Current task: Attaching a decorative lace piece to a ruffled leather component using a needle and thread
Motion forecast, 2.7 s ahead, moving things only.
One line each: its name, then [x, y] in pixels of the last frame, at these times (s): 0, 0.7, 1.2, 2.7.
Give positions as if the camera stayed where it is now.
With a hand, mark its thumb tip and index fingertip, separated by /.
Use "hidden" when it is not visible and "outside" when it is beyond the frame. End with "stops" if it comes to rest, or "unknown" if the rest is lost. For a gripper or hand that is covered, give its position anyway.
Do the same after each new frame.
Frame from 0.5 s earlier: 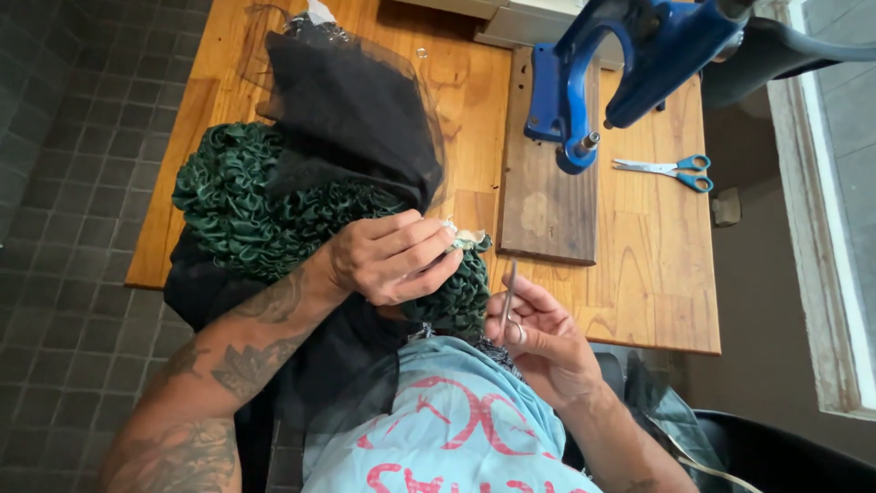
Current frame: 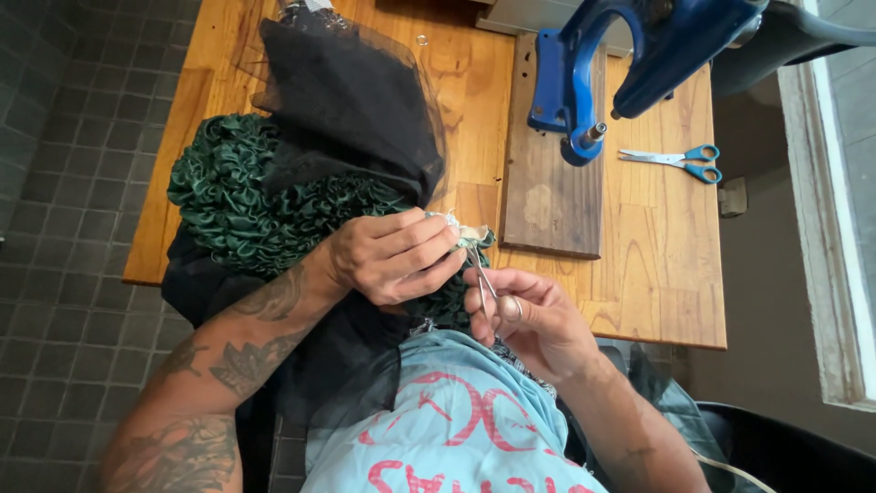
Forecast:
small silver scissors: [485, 288] [478, 286] [478, 286] [469, 268]
right hand: [504, 308]/[473, 278] [486, 310]/[469, 276] [484, 312]/[472, 279] [479, 299]/[458, 260]

